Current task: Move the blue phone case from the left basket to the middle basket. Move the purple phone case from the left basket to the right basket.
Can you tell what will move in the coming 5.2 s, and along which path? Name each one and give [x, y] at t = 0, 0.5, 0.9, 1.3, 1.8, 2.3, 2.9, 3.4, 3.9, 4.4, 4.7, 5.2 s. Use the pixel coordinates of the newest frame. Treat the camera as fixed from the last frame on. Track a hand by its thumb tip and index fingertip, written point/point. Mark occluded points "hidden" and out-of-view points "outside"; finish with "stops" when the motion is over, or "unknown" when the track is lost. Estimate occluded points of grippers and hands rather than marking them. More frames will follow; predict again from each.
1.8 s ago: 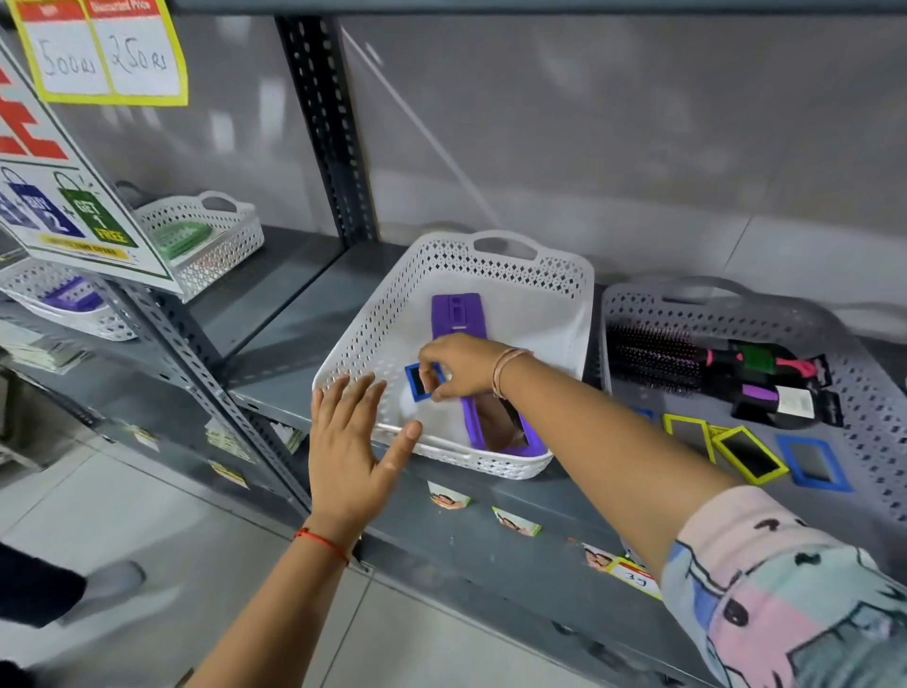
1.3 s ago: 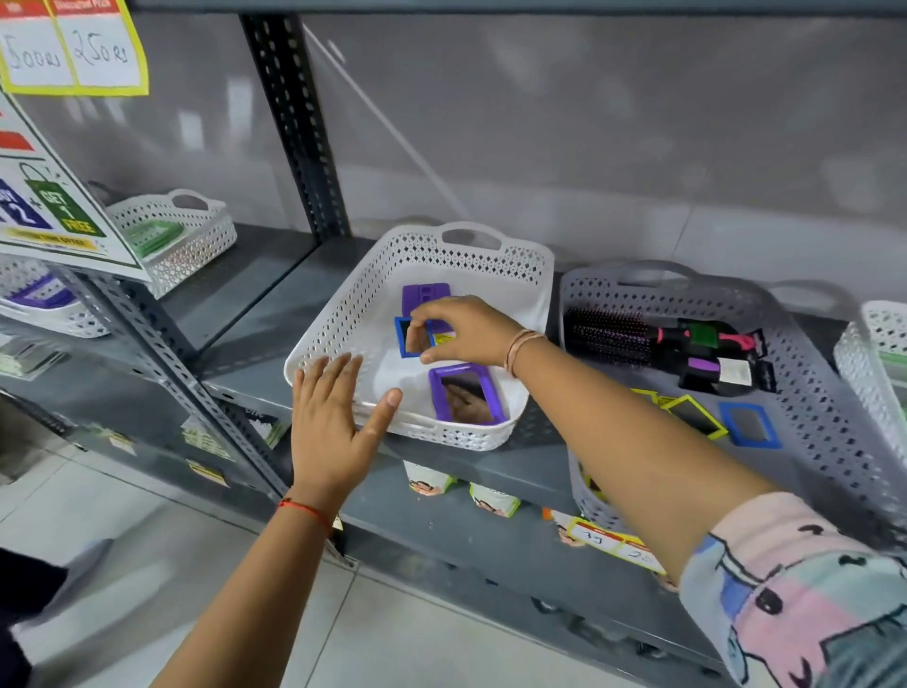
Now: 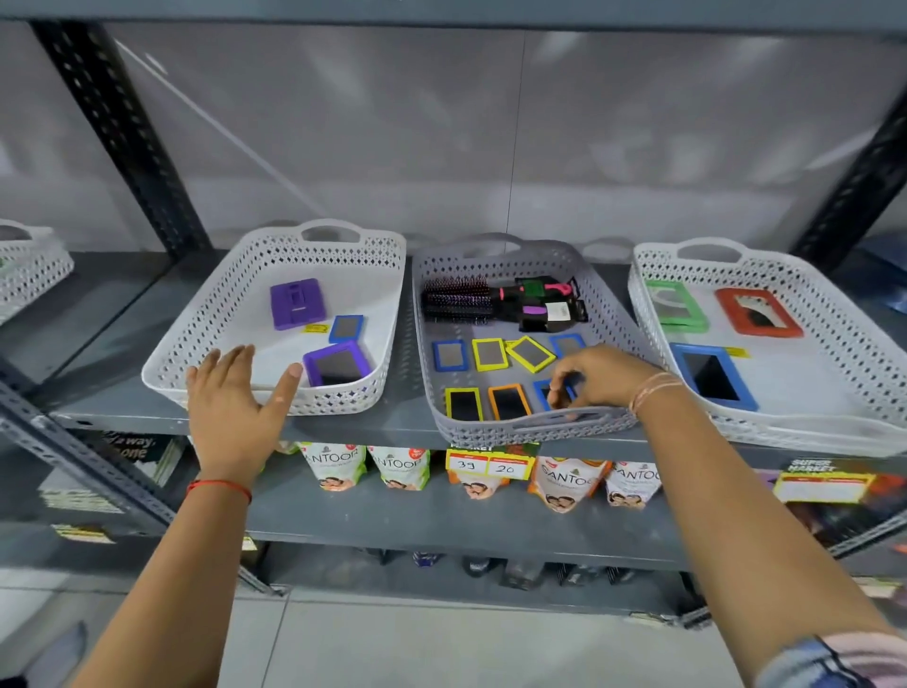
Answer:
small blue-framed case: [346, 328] [346, 328] [346, 328] [352, 322] [346, 312] [439, 286] [593, 388] [592, 390] [590, 389] [600, 389] stops
left hand: [299, 367]/[250, 352] [288, 363]/[248, 349] [283, 361]/[250, 348] [280, 360]/[250, 348] [284, 361]/[254, 352] [306, 365]/[266, 352] [311, 364]/[266, 354] [307, 364]/[267, 354] [307, 364]/[268, 356] [308, 367]/[265, 346] [327, 364]/[279, 341] [286, 359]/[238, 341]
right hand: [573, 410]/[561, 394] [415, 314]/[399, 277] [363, 326]/[328, 310] [351, 318]/[347, 319] [362, 325]/[348, 301] [454, 316]/[432, 257] [622, 373]/[601, 386] [616, 385]/[595, 395] [614, 378]/[596, 387] [495, 335]/[480, 290] [373, 353]/[347, 290] [348, 384]/[318, 324]

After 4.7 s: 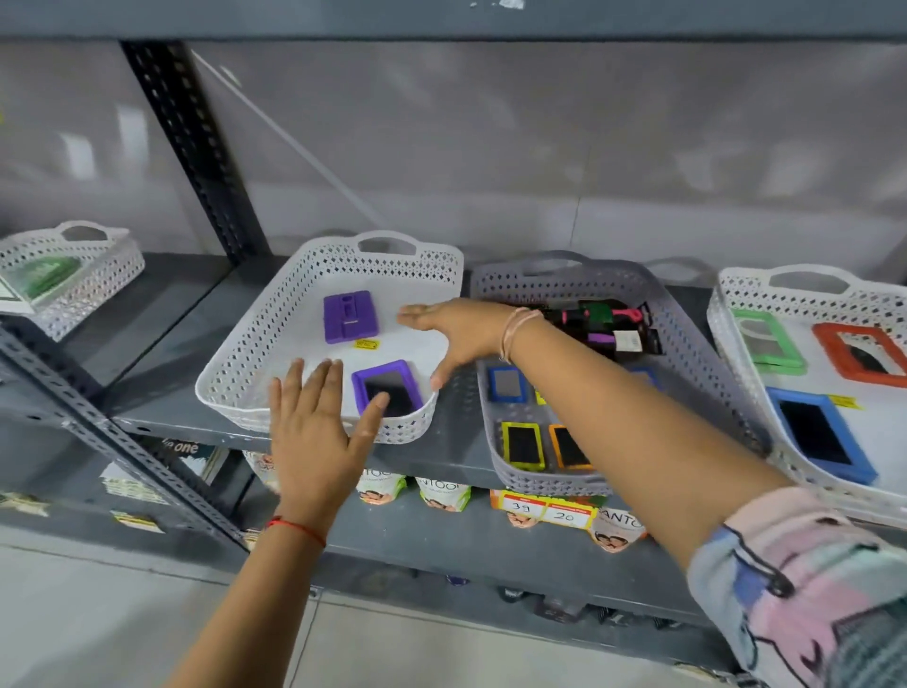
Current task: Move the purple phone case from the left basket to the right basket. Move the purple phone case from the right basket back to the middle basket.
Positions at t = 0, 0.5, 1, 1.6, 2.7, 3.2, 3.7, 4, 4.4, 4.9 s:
purple-framed case: [387, 390] [387, 390] [376, 392] [380, 312] outside outside outside outside stops
left hand: [382, 395]/[332, 363] [341, 388]/[292, 361] [336, 384]/[294, 364] [338, 392]/[287, 353] [646, 453]/[585, 385] [640, 450]/[587, 385] [639, 450]/[584, 387] [646, 455]/[590, 384] [512, 413]/[471, 352] [343, 402]/[317, 366]
right hand: [428, 381]/[403, 310] [399, 410]/[370, 341] [402, 410]/[383, 373] [408, 362]/[379, 279] outside/[905, 343] unknown

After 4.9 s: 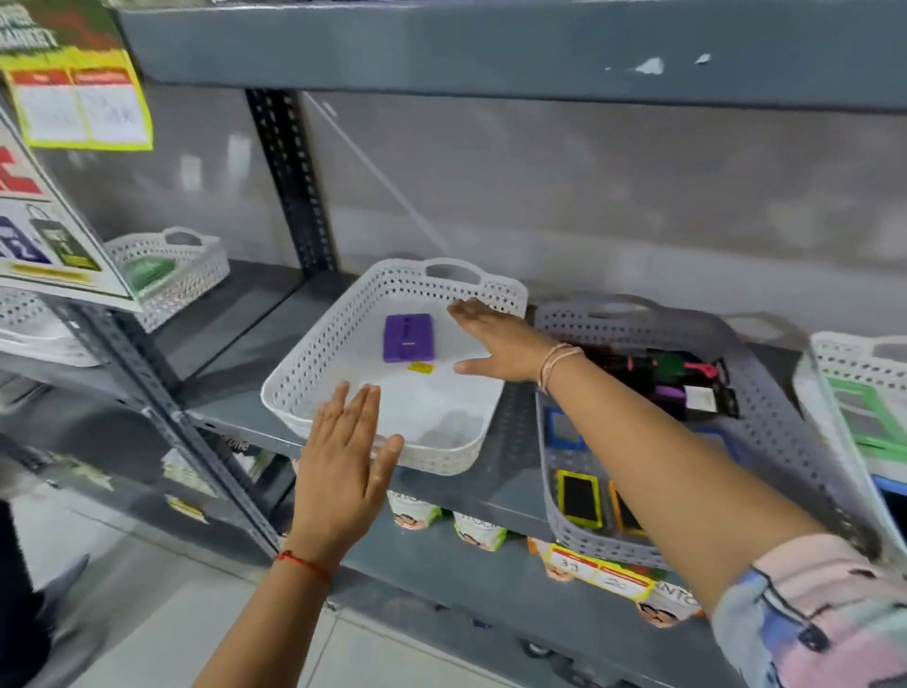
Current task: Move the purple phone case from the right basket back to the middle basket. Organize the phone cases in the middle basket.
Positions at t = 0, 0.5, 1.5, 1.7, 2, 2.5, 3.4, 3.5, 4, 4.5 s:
purple-framed case: [408, 338] [409, 339] [420, 358] [433, 361] [430, 373] [453, 327] [792, 419] [834, 433] outside outside
left hand: [401, 429]/[377, 388] [390, 418]/[377, 382] [388, 415]/[376, 386] [389, 413]/[375, 387] [392, 415]/[375, 385] [398, 423]/[373, 381] [737, 547]/[679, 451] [752, 552]/[676, 451] [734, 544]/[675, 456] [737, 542]/[673, 457]
right hand: [455, 363]/[452, 299] [416, 375]/[418, 350] [418, 384]/[416, 331] [455, 394]/[442, 347] [448, 405]/[420, 340] [463, 380]/[448, 305] [768, 476]/[776, 349] [808, 492]/[813, 363] outside outside

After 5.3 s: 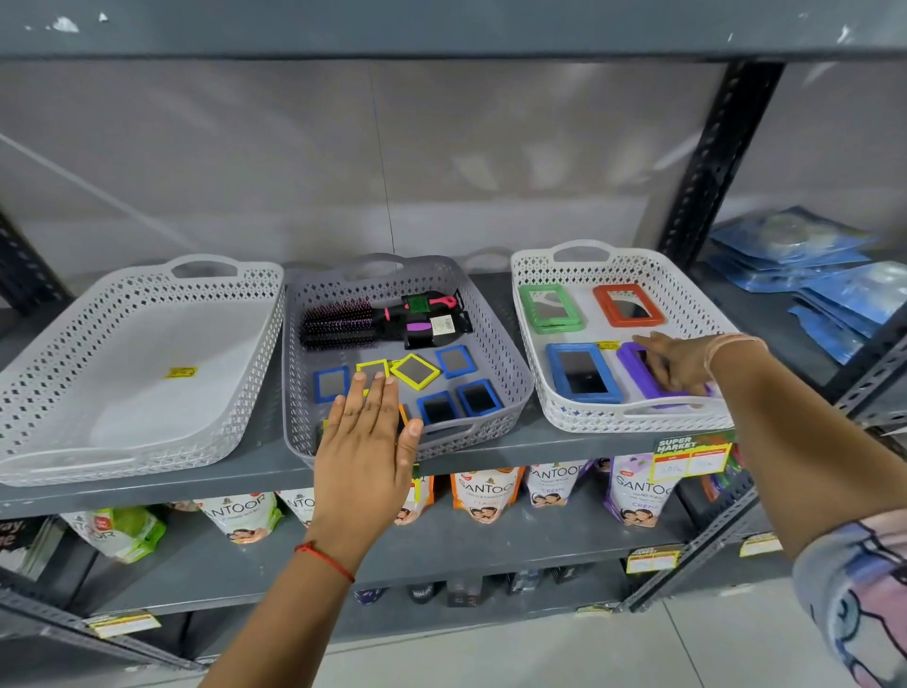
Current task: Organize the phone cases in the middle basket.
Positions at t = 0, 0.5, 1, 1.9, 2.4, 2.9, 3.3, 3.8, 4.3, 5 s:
left hand: [417, 419]/[388, 376] [415, 418]/[388, 376] [417, 418]/[390, 375] [411, 419]/[387, 369] [373, 418]/[346, 370] [354, 414]/[335, 371] [347, 419]/[320, 369] [351, 418]/[321, 370] [359, 425]/[338, 393] [355, 421]/[339, 392]
right hand: [674, 387]/[638, 337] [630, 364]/[672, 319] [629, 381]/[667, 327] [554, 279]/[574, 248] [444, 365]/[447, 327] [424, 381]/[426, 342] [425, 384]/[398, 356] [410, 384]/[410, 373] [420, 356]/[415, 327] [449, 369]/[438, 339]

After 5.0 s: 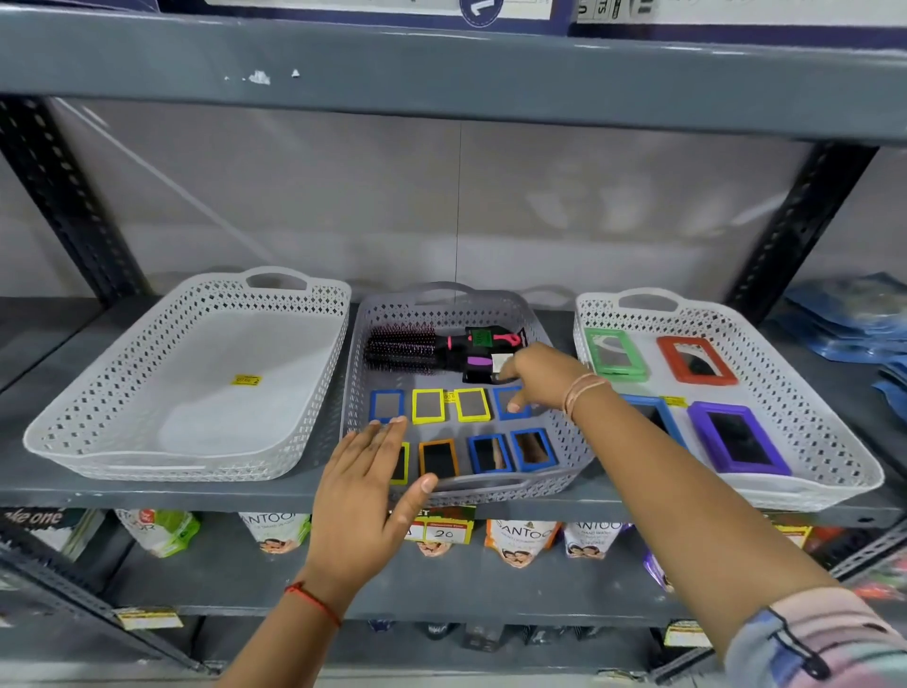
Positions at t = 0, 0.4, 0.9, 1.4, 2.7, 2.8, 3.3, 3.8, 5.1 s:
gray perforated plastic basket: [461, 396] [461, 396] [461, 396] [456, 399] [450, 398] [452, 398] [443, 403] stops
white perforated plastic basket: [711, 400] [711, 400] [711, 400] [711, 400] [711, 400] [711, 400] [711, 400] [704, 406] [690, 403]
left hand: [432, 461]/[408, 425] [433, 461]/[407, 427] [430, 467]/[408, 413] [397, 444]/[358, 406] [375, 445]/[347, 410] [375, 443]/[348, 408] [586, 436]/[534, 359] [653, 462]/[645, 423] [722, 514]/[656, 431]
right hand: [511, 409]/[500, 376] [484, 474]/[475, 432] [516, 423]/[548, 372] [529, 455]/[580, 422] [517, 455]/[571, 420] [518, 456]/[571, 421] [646, 412]/[720, 376] [823, 457]/[889, 460] [800, 458]/[865, 452]

